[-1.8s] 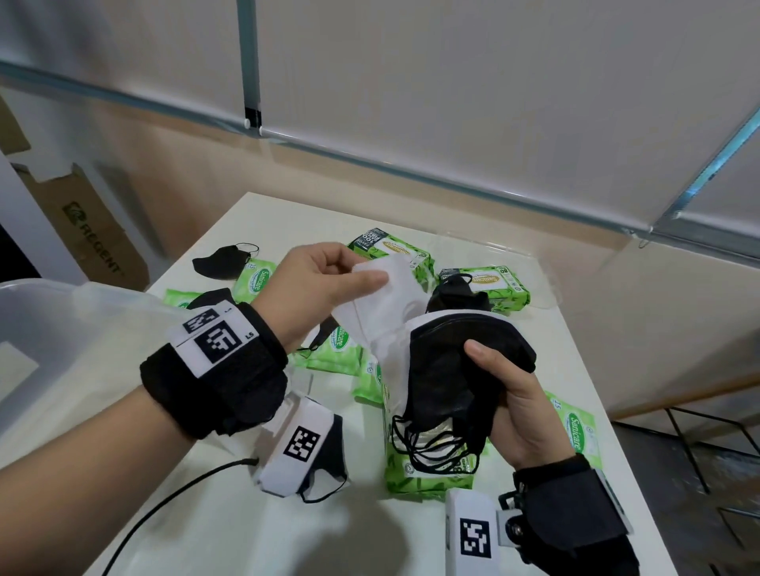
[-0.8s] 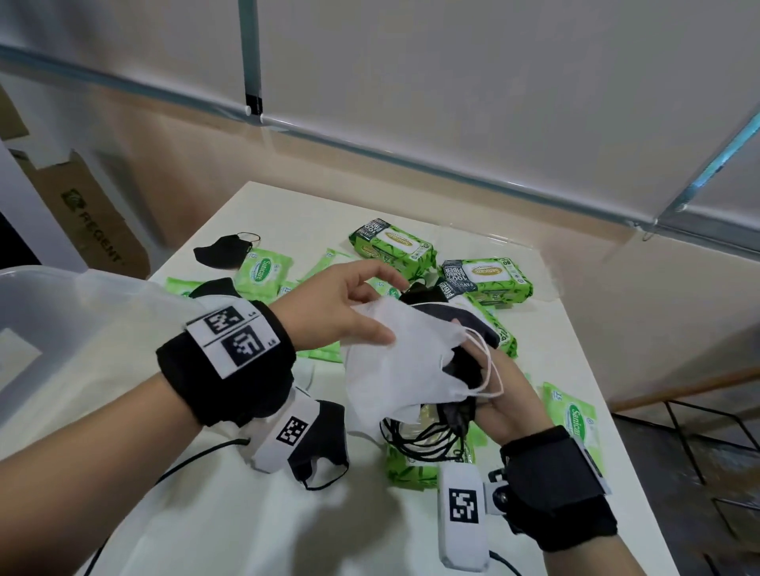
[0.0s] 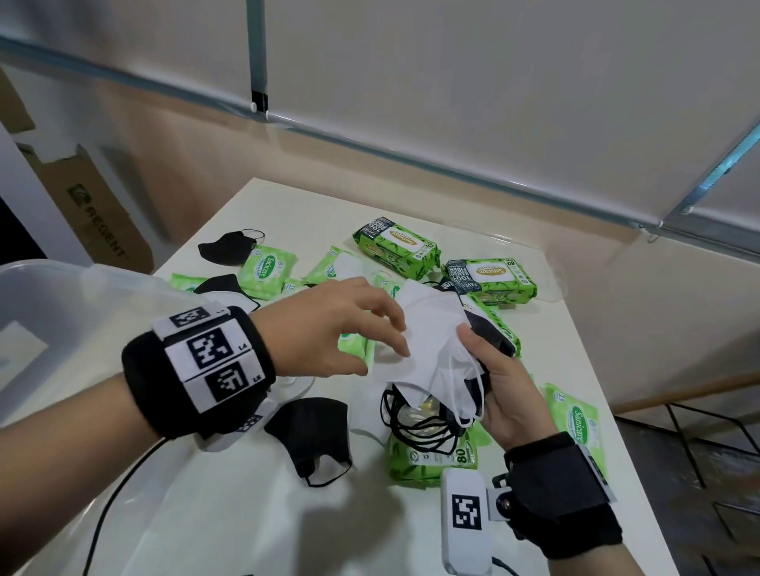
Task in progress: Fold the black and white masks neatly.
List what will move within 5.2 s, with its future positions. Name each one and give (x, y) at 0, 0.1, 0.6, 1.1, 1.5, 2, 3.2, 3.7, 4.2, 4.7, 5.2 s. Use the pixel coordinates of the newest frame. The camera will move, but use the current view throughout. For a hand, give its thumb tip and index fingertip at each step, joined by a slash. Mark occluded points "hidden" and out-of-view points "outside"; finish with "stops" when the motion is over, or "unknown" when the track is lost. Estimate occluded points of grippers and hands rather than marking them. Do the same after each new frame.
stack of black and white masks: (449, 368) (449, 367) (446, 383) (451, 376) (447, 387) (443, 401) (443, 399) (446, 399) (443, 397) (432, 431) (440, 401)
white mask: (425, 342) (423, 341) (421, 344) (371, 251) (419, 271) (435, 350) (312, 363) (319, 371) (312, 396) (368, 350) hidden
left hand: (374, 363)/(411, 347) (391, 356)/(410, 350) (409, 302)/(415, 303) (346, 215)/(342, 207) (391, 302)/(411, 306) (418, 355)/(415, 349) (368, 320)/(372, 311) (376, 307)/(380, 303) (371, 356)/(366, 338) (404, 374)/(397, 336) (374, 327)/(367, 347)
right hand: (453, 321)/(442, 317) (456, 325)/(439, 318) (470, 366)/(440, 351) (459, 357)/(447, 338) (449, 358)/(431, 346) (449, 355)/(430, 347) (458, 369)/(440, 358) (458, 367)/(441, 356) (449, 364)/(438, 355) (418, 394)/(418, 390) (443, 359)/(442, 358)

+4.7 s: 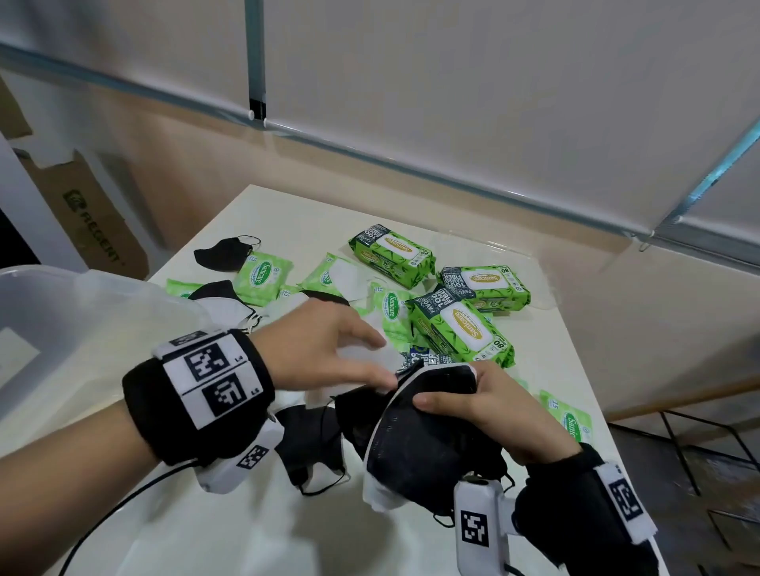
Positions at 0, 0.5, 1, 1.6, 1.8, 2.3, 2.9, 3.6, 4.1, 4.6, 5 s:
stack of black and white masks: (425, 437) (434, 407) (436, 375) (434, 377) (430, 377) (412, 401) (389, 417) (385, 398) (401, 381) (395, 400) (387, 402)
left hand: (397, 381)/(391, 343) (368, 333)/(361, 354) (422, 338)/(405, 338) (453, 394)/(436, 360) (379, 357)/(390, 332) (359, 323)/(385, 329) (373, 350)/(375, 345) (388, 381)/(396, 359) (357, 445)/(389, 334) (350, 424)/(367, 393) (388, 413)/(397, 370)
right hand: (411, 401)/(411, 396) (436, 365)/(435, 364) (429, 336)/(424, 342) (431, 347)/(417, 345) (449, 351)/(435, 340) (424, 379)/(420, 356) (387, 413)/(420, 361) (392, 370)/(421, 328) (409, 352)/(397, 342) (384, 409)/(373, 379) (374, 416)/(368, 371)

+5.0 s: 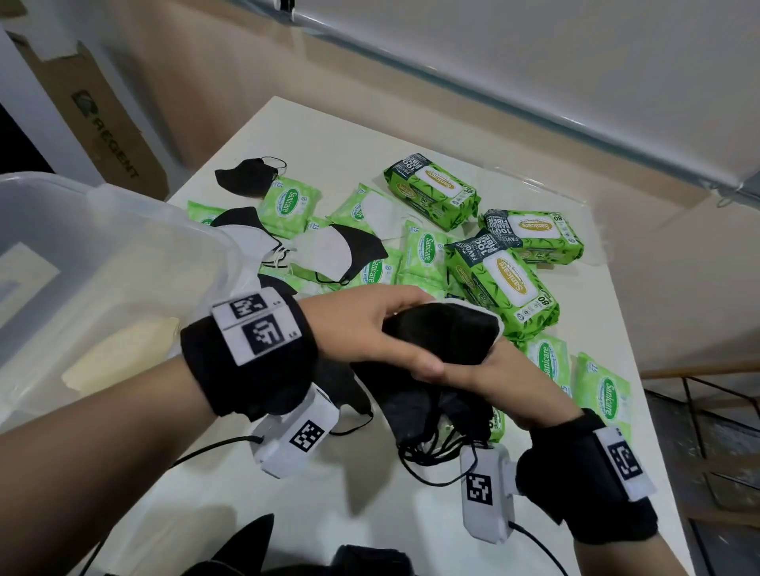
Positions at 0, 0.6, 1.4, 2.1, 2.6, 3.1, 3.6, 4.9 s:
stack of black and white masks: (433, 362) (406, 287) (403, 282) (398, 276) (392, 266) (414, 356) (457, 350) (534, 341)
left hand: (438, 375)/(446, 327) (423, 306)/(417, 275) (424, 305)/(415, 267) (415, 286)/(429, 269) (406, 272)/(418, 252) (432, 375)/(444, 331) (398, 381)/(442, 287) (344, 398)/(336, 359)
right hand: (417, 375)/(414, 326) (458, 343)/(468, 335) (454, 341)/(467, 302) (462, 316)/(463, 292) (508, 340)/(535, 323) (415, 343)/(406, 324) (452, 332)/(444, 307) (530, 326)/(523, 319)

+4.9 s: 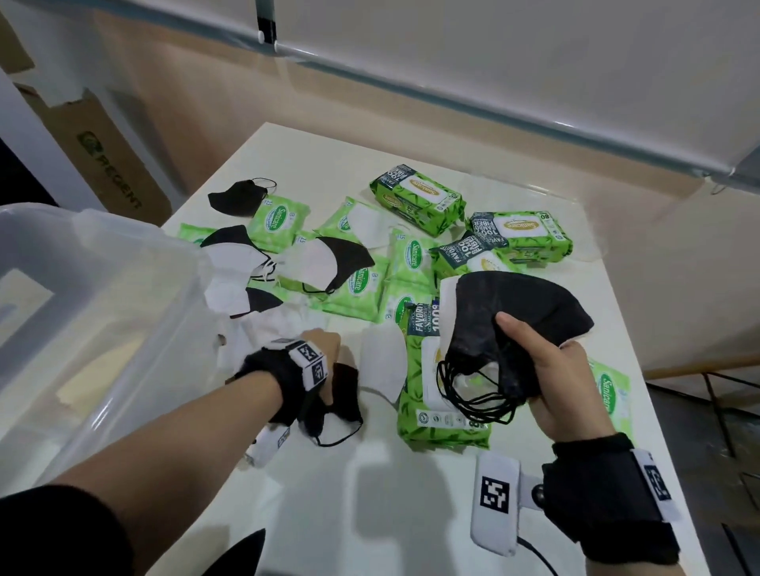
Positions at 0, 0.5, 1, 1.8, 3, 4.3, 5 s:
stack of black and white masks: (505, 333) (509, 302) (493, 290) (500, 303) (451, 344) (445, 323) (443, 337)
black mask: (335, 398) (332, 281) (330, 280) (346, 339) (384, 312) (415, 333) (424, 341)
black mask: (349, 258) (356, 254) (353, 255) (376, 328) (397, 243) hidden hidden
white mask: (309, 264) hidden hidden hidden (436, 254) hidden hidden
white mask: (382, 360) (382, 360) (382, 360) (380, 350) (350, 353) hidden hidden
left hand: (332, 405)/(323, 366) (349, 279)/(333, 247) (346, 277)/(331, 254) (354, 351)/(358, 327) (402, 294)/(413, 275) (411, 315)/(411, 261) (372, 366)/(430, 321)
right hand: (499, 318)/(493, 312) (512, 294)/(514, 277) (486, 288)/(477, 283) (495, 290)/(486, 287) (456, 292)/(428, 301) (485, 284)/(445, 280) (467, 309)/(449, 299)

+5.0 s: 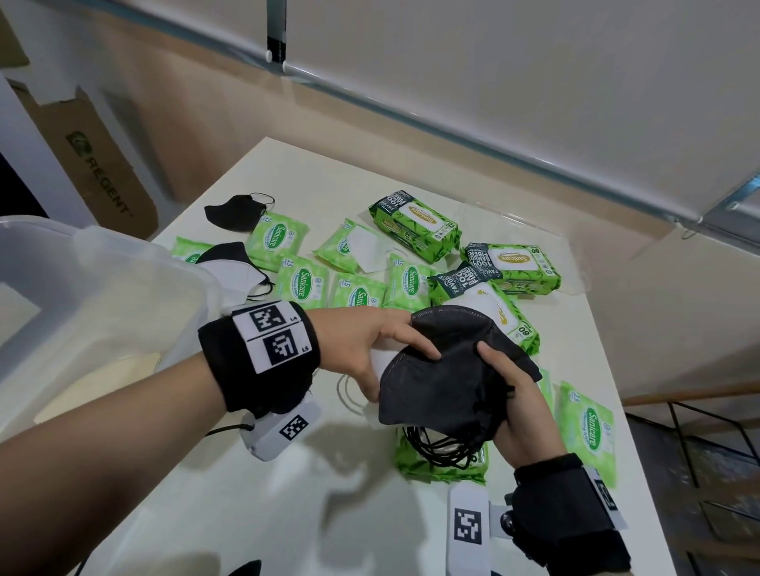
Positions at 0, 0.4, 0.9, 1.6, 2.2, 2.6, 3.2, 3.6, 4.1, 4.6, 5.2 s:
stack of black and white masks: (451, 374) (465, 373) (467, 374) (449, 395) (438, 399) (426, 402) (416, 385) (413, 386) (462, 372) (448, 389) (437, 412)
white mask: hidden (395, 388) (364, 362) (395, 393) (363, 307) (411, 324) (406, 306) (403, 293) (385, 263) (422, 323) (395, 375)
left hand: (382, 402)/(440, 358) (423, 350)/(414, 352) (422, 315)/(401, 321) (438, 335)/(409, 336) (365, 264)/(381, 266) (421, 330)/(404, 329) (406, 301)/(395, 304) (408, 276)/(390, 284) (378, 223)/(369, 225) (391, 287)/(397, 258) (412, 332)/(421, 306)
right hand: (474, 346)/(454, 334) (479, 351)/(467, 337) (480, 357)/(479, 347) (453, 349)/(432, 347) (447, 385)/(443, 365) (446, 377)/(431, 363) (458, 329)/(415, 332) (420, 371)/(413, 350) (471, 355)/(469, 343) (487, 320)/(449, 313) (424, 375)/(423, 343)

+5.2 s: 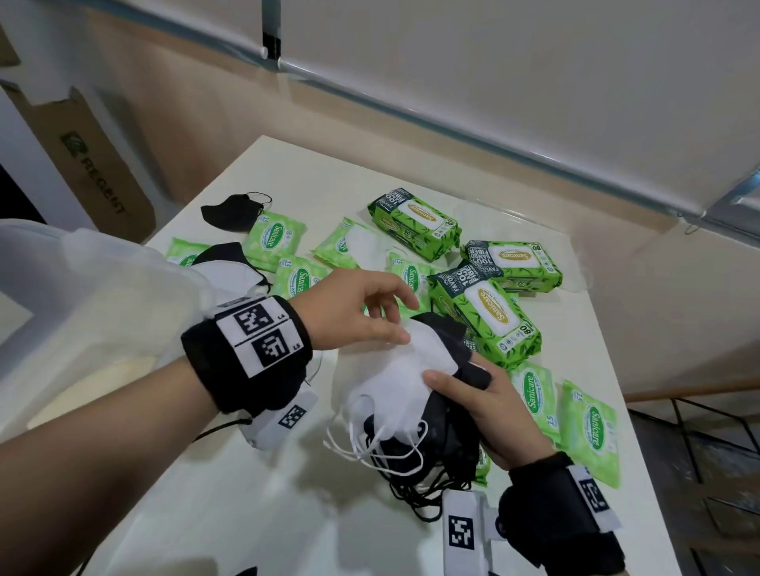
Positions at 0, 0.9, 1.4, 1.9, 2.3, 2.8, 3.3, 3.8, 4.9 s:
stack of black and white masks: (437, 416) (437, 413) (430, 401) (416, 381) (418, 394) (423, 377) (414, 374) (404, 381) (401, 360)
white mask: (392, 380) (386, 387) (377, 307) hidden hidden hidden hidden hidden hidden
left hand: (411, 334)/(419, 307) (423, 367)/(417, 335) (383, 267)/(374, 270) (387, 333)/(400, 338) (436, 363)/(445, 362) (428, 325)/(456, 317) (426, 335)/(425, 277) (424, 332)/(430, 299) (405, 271)/(406, 268)
right hand: (423, 378)/(422, 345) (427, 383)/(418, 346) (425, 406)/(425, 348) (421, 409)/(423, 348) (420, 390)/(444, 330) (422, 365)/(420, 346) (416, 363)/(413, 354) (413, 363)/(404, 349) (432, 353)/(407, 340)

